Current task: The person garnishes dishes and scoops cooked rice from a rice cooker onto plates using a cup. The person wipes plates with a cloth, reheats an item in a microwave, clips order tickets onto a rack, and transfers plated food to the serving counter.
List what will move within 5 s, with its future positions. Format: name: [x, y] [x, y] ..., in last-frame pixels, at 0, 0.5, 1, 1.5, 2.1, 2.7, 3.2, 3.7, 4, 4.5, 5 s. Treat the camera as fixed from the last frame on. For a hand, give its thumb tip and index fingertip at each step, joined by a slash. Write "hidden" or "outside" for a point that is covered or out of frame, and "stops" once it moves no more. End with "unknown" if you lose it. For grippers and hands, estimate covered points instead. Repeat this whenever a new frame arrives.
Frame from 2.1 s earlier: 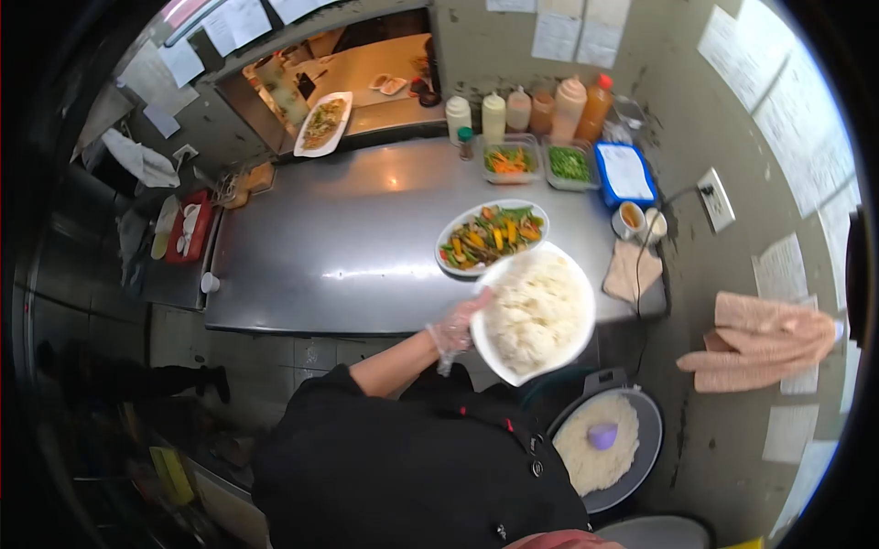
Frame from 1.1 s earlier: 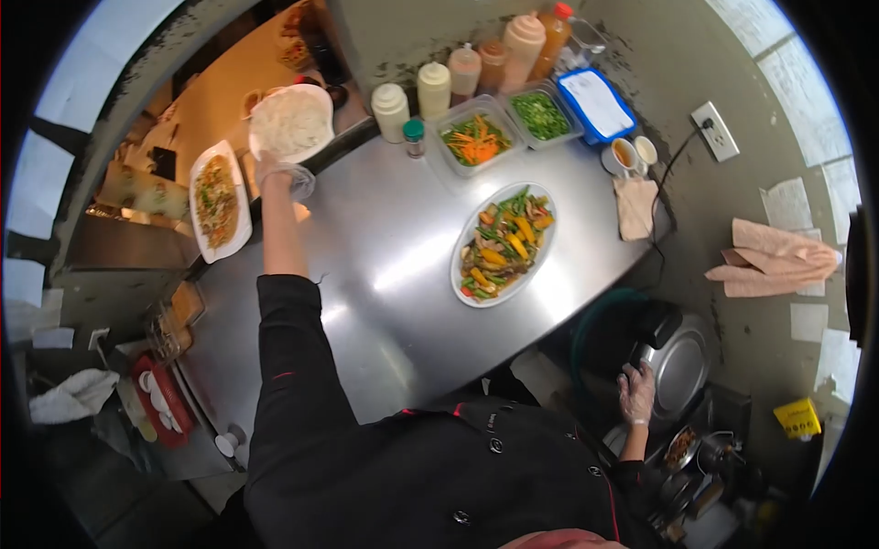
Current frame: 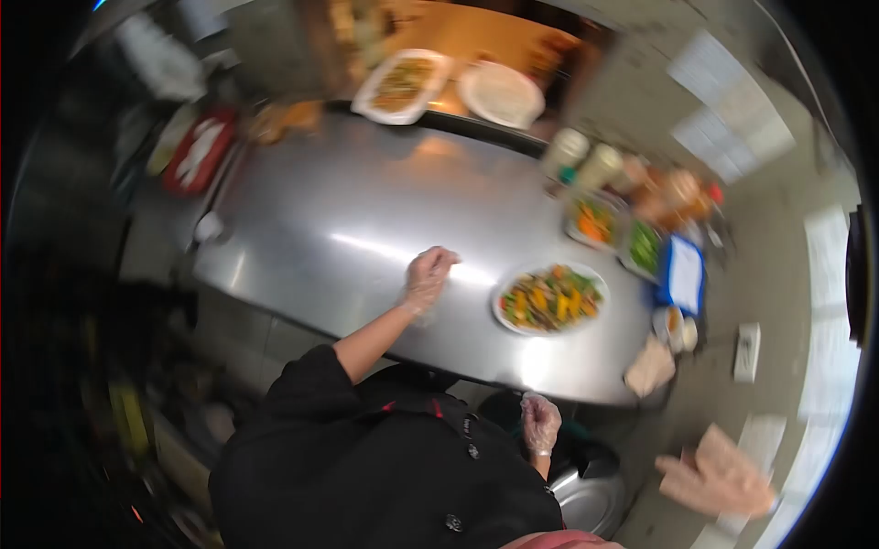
clear tub of golden garnish: [301, 115] [301, 115] [307, 135] [421, 230] [475, 281] [454, 283] [446, 270] [334, 172] [315, 124] stops
left hand: [447, 255]/[449, 259] [311, 155]/[305, 158] [312, 157]/[301, 155] [400, 242]/[408, 246] [459, 280]/[461, 286] [436, 282]/[439, 289] [428, 270]/[434, 274] [338, 195]/[326, 187] [317, 145]/[302, 138] [353, 207]/[342, 194] [422, 431]/[428, 433]
right hand: [531, 402]/[533, 400] [467, 302]/[467, 298] [409, 256]/[408, 250] [405, 247]/[407, 238] [531, 295]/[532, 289] [597, 302]/[597, 293] [587, 295]/[588, 282] [556, 304]/[566, 282] [531, 396]/[538, 389] [366, 493]/[366, 494] [427, 548]/[424, 547]

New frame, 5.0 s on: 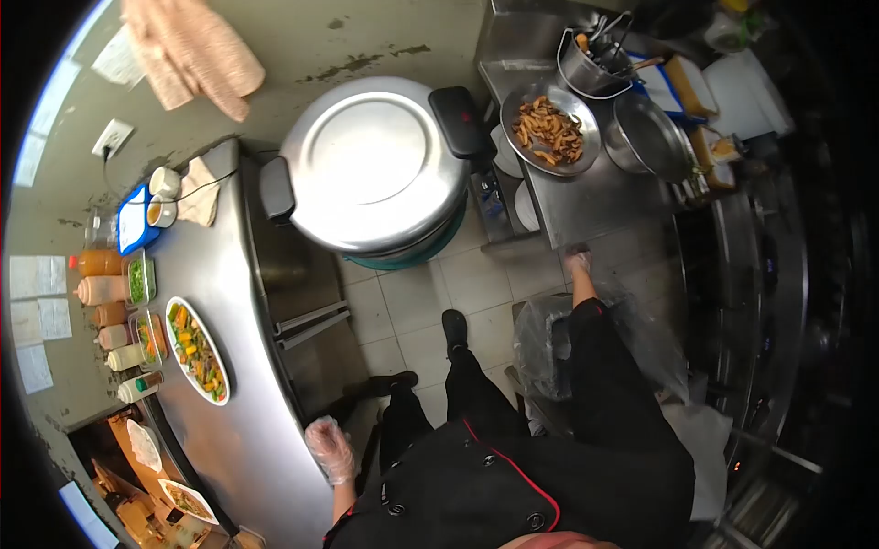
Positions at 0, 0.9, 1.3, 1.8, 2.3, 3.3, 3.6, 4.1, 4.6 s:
round white plate: hidden hidden hidden hidden [303, 249] [135, 118] [116, 113] [106, 123] [193, 88]
peach hand towel: [192, 52] [192, 52] [192, 52] [192, 52] [192, 52] [105, 50] [161, 14] [177, 25] [142, 18]
left hand: [332, 431]/[328, 427] [366, 395]/[356, 387] [351, 406]/[343, 400] [319, 405]/[313, 398] [305, 348]/[299, 305] [117, 129]/[108, 102] [119, 146]/[95, 122] [119, 160]/[99, 161] [121, 109]/[138, 91]
right hand: [566, 250]/[570, 251] [564, 225]/[568, 223] [577, 234]/[582, 230] [622, 287]/[629, 280] [369, 271]/[378, 238] [89, 107]/[87, 80] [140, 49]/[155, 22] [184, 116]/[200, 96] [231, 14]/[227, 38]

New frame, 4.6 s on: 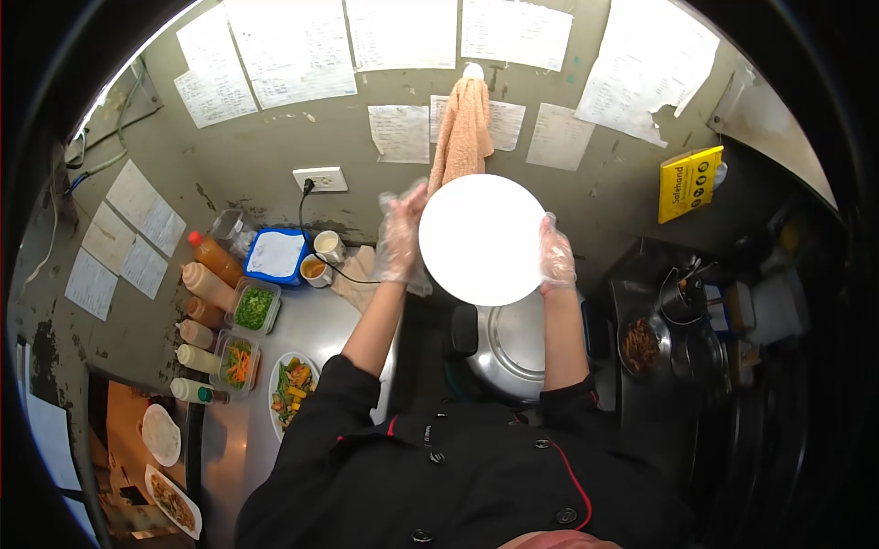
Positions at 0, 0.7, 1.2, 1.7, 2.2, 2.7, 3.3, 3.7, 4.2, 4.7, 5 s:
rice cooker lid: [516, 343] [516, 343] [516, 343] [516, 343] [516, 343] [516, 343] [516, 343] [516, 343] [517, 328] [570, 327] [659, 295]
round white plate: [485, 240] [514, 252] [511, 225] [472, 201] [463, 120] [408, 228] [438, 248] [407, 276] [348, 469] [283, 491] [283, 491]
peach hand towel: [463, 130] [488, 183] [457, 143] [466, 110] [475, 221] [475, 221] [430, 168] [466, 136] [459, 227] stops
left hand: [414, 201]/[420, 190] [526, 255]/[536, 228] [488, 161]/[495, 154] [426, 168]/[433, 179] [442, 217]/[452, 194] [382, 265]/[379, 242] [421, 266]/[404, 224] [397, 312]/[372, 280] [338, 496]/[335, 484] [320, 517]/[323, 508] [345, 482]/[349, 478]
right hand: [548, 216]/[526, 223] [556, 231]/[547, 227] [547, 234]/[543, 228] [509, 207]/[510, 193] [519, 128]/[515, 120] [487, 184]/[495, 180] [412, 217]/[425, 185] [451, 190]/[476, 172] [434, 350]/[438, 342] [502, 336]/[513, 326] [710, 272]/[719, 270]

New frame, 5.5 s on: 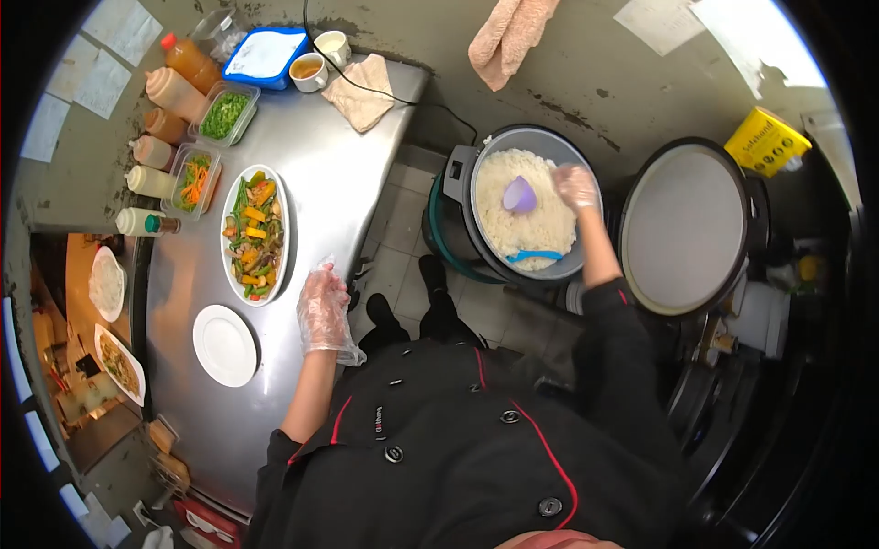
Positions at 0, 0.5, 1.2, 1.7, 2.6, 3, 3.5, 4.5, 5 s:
purple cup: [519, 196] [521, 210] [494, 219] [526, 203] [537, 174] [568, 183] [568, 194] [550, 183] [542, 190]
blue rice paddle: [533, 255] [533, 255] [533, 255] [533, 255] [543, 224] [563, 214] [563, 225] [591, 205] [532, 212]
left hand: [324, 272]/[331, 266] [389, 253]/[393, 253] [430, 211]/[428, 212] [509, 231]/[505, 230] [523, 132]/[517, 152] [565, 147]/[552, 162] [567, 169]/[573, 170] [560, 143]/[545, 158] [547, 146]/[532, 160]
right hand: [555, 173]/[564, 176] [525, 205]/[528, 193] [496, 231]/[505, 228] [539, 210]/[531, 198] [544, 230]/[538, 230] [572, 219]/[562, 233] [574, 232]/[567, 233] [610, 215]/[621, 194] [568, 224]/[559, 209]

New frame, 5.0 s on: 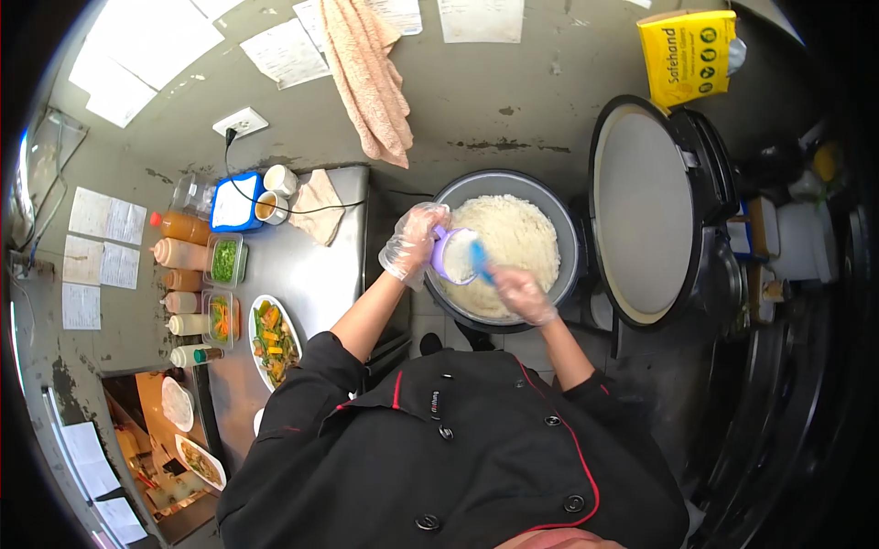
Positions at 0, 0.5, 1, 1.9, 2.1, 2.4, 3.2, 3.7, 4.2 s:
purple cup: [457, 255] [449, 254] [430, 250] [252, 441] [259, 443] [260, 438] [441, 217] [450, 244] [503, 288]
blue rice paddle: [482, 266] [471, 255] [498, 216] hidden hidden hidden [513, 245] stops
left hand: [444, 213]/[441, 229] [436, 216]/[433, 231] [392, 231]/[404, 243] [310, 499]/[311, 494] [321, 516]/[322, 513] [323, 519]/[325, 516] [302, 430]/[304, 426] [347, 367]/[350, 363] [341, 353]/[345, 350]
right hand: [495, 277]/[484, 264] [468, 267]/[461, 247] [483, 249]/[477, 227] [267, 439]/[239, 437] [262, 433]/[248, 446] [265, 429]/[257, 426] [446, 232]/[444, 208] [461, 237]/[455, 229] [508, 278]/[502, 277]

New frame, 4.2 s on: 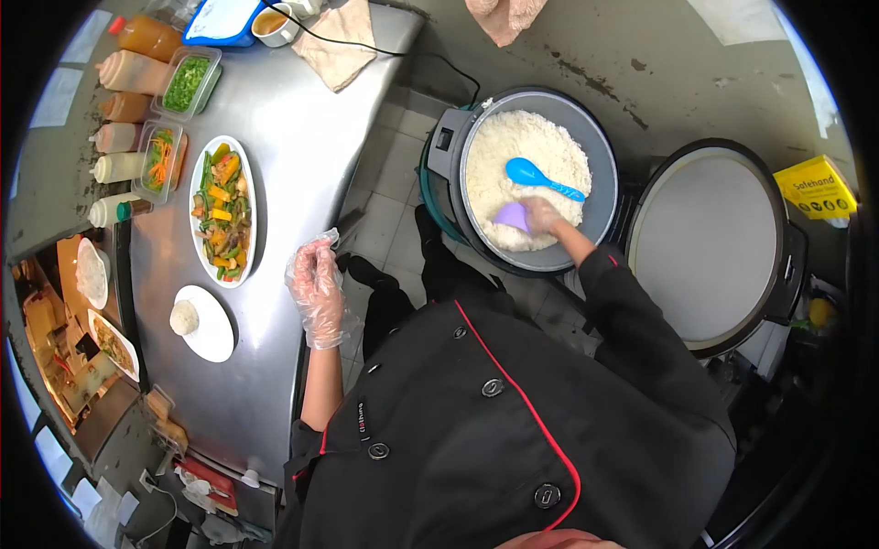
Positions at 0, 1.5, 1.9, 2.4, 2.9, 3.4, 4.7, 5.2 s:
purple cup: [512, 217] [546, 180] [563, 183] [563, 186] [551, 196] [546, 171] [534, 174] [512, 177]
blue rice paddle: [541, 178] [564, 216] [570, 212] [600, 215] [584, 185] [598, 193] [562, 193] [551, 175]
left hand: [326, 249]/[331, 245] [535, 150]/[529, 152] [552, 161]/[558, 149] [575, 149]/[565, 151] [576, 142]/[554, 162] [537, 120]/[530, 141] [540, 119]/[530, 138] [483, 117]/[484, 142]
right hand: [523, 210]/[516, 205] [573, 191]/[558, 205] [567, 217]/[557, 235] [595, 224]/[593, 207] [587, 197]/[586, 186] [596, 213]/[602, 186] [563, 203]/[548, 188] [547, 191]/[537, 171]

